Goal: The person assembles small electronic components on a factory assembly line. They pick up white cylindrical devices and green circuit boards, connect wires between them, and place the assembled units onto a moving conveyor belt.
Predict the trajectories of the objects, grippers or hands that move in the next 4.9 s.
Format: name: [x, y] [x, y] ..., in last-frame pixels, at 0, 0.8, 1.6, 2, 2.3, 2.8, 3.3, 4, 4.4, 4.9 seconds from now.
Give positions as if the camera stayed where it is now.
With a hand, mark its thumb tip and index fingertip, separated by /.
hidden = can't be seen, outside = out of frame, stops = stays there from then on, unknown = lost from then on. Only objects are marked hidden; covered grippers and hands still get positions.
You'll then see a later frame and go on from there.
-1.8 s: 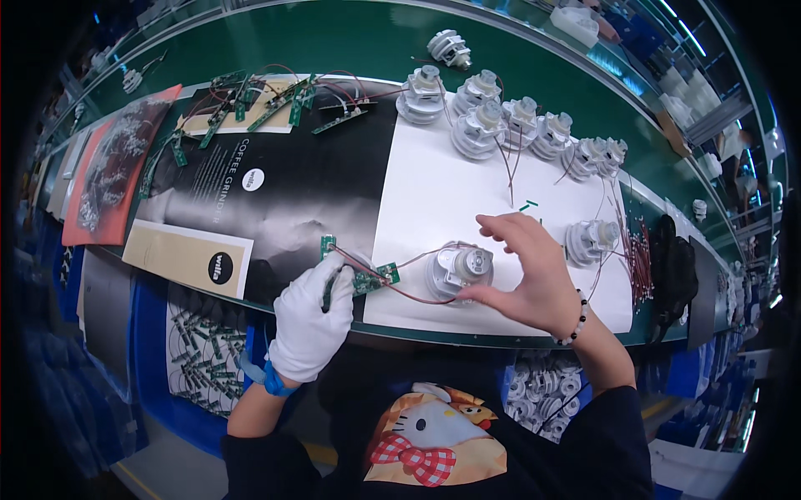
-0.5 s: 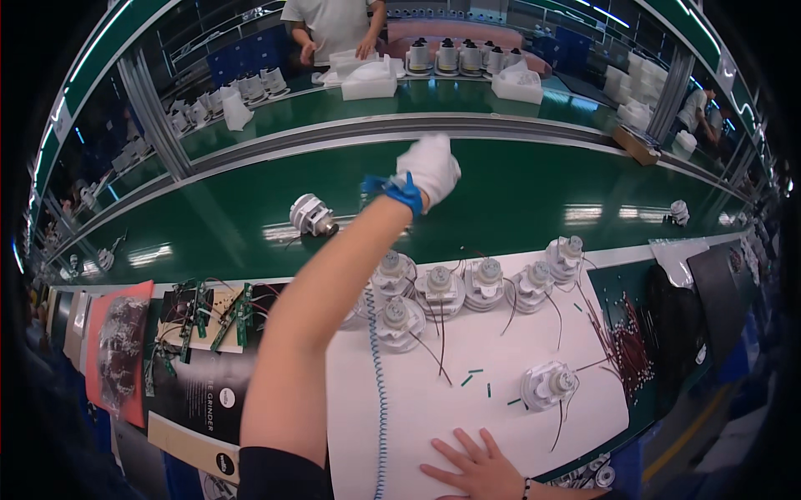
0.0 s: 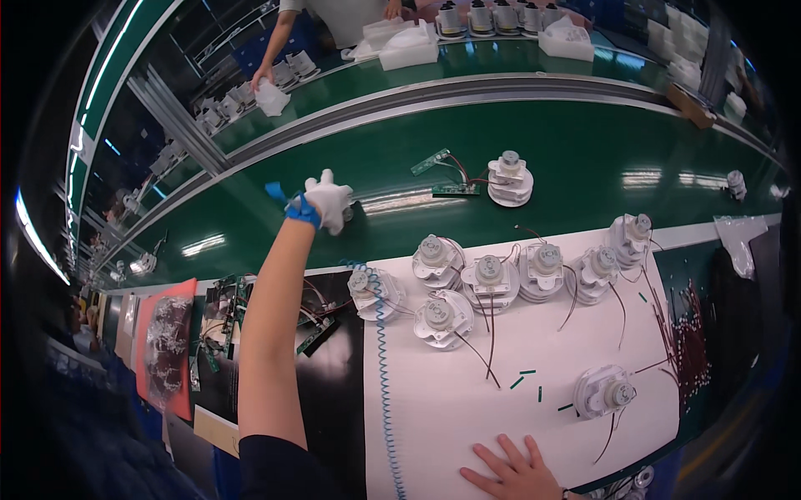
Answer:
white cylindrical motor unit: [343, 210] hidden [407, 456] [416, 465] [434, 474] [432, 466] [434, 464] [452, 468] stops
red and black wire: hidden [669, 324] [540, 451] [455, 465] [475, 475] [452, 463] [458, 464] [478, 472] [459, 496] [461, 498]
wired pair of green circuit boards: hidden hidden hidden hidden hidden hidden hidden [329, 322] [314, 411] outside
left hand: [331, 233]/[343, 199] [134, 255]/[129, 208] [427, 460]/[390, 411] [414, 467]/[403, 429] [415, 497]/[382, 463] [439, 483]/[432, 434] [443, 488]/[446, 445] [336, 340]/[326, 338] [331, 429]/[331, 434] outside
right hand: outside/[465, 470] [674, 356]/[668, 348] [541, 458]/[539, 447] [459, 473]/[453, 467] [474, 484]/[470, 479] [454, 468]/[451, 467] [458, 465]/[452, 464] [483, 496]/[479, 492] outside outside

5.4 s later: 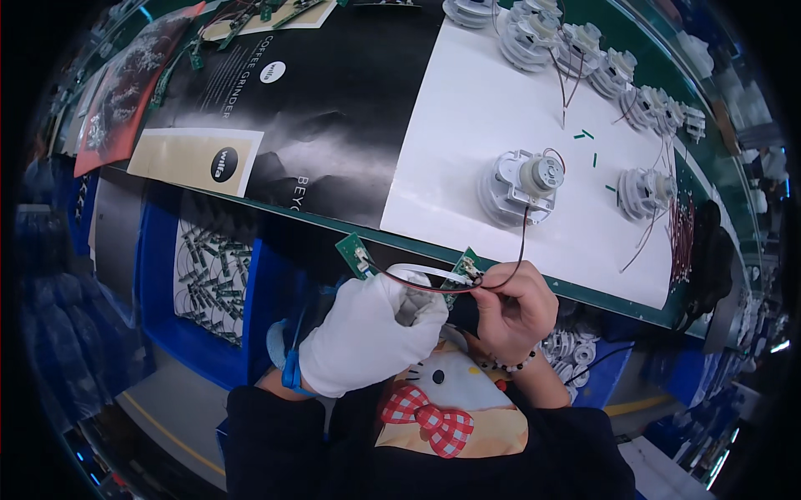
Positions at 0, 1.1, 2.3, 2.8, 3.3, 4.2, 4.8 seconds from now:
wired pair of green circuit boards: [413, 270] [422, 276] [430, 281] [437, 279] [441, 282] [414, 273] [399, 263]
left hand: [440, 311]/[434, 298] [446, 318]/[437, 311] [451, 331]/[446, 316] [450, 314]/[448, 298] [451, 315]/[453, 295] [411, 294]/[417, 289] [405, 290]/[408, 279]
right hand: [467, 283]/[482, 279] [479, 286]/[498, 288] [490, 290]/[500, 285] [485, 307]/[489, 276] [498, 305]/[480, 285] [564, 152]/[545, 185] [537, 149]/[526, 115]

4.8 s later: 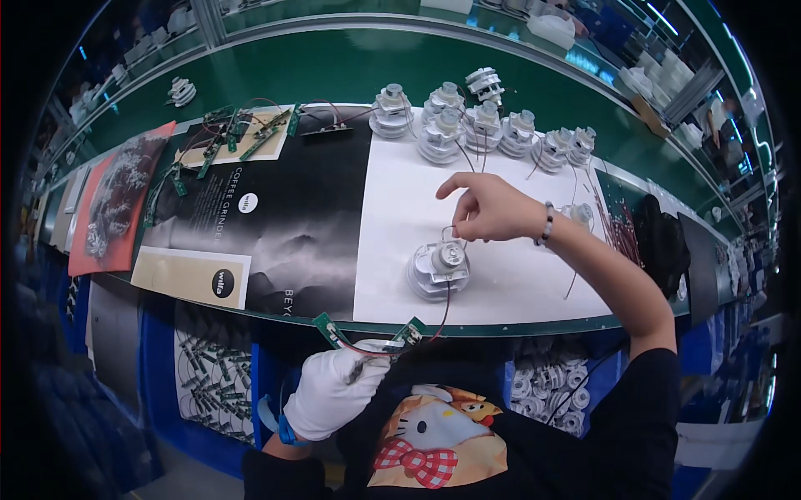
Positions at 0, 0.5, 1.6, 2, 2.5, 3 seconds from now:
wired pair of green circuit boards: [373, 341] [380, 338] [365, 321] [363, 324] [368, 325] [334, 280]
left hand: [381, 359]/[382, 352] [388, 356]/[388, 348] [384, 341]/[377, 332] [394, 345]/[385, 328] [400, 349]/[393, 332] [338, 295]/[338, 287]
right hand: [457, 229]/[447, 202] [490, 159]/[484, 128] [428, 296]/[433, 290] [430, 296]/[434, 297] [427, 293]/[420, 274] [417, 289]/[437, 197]

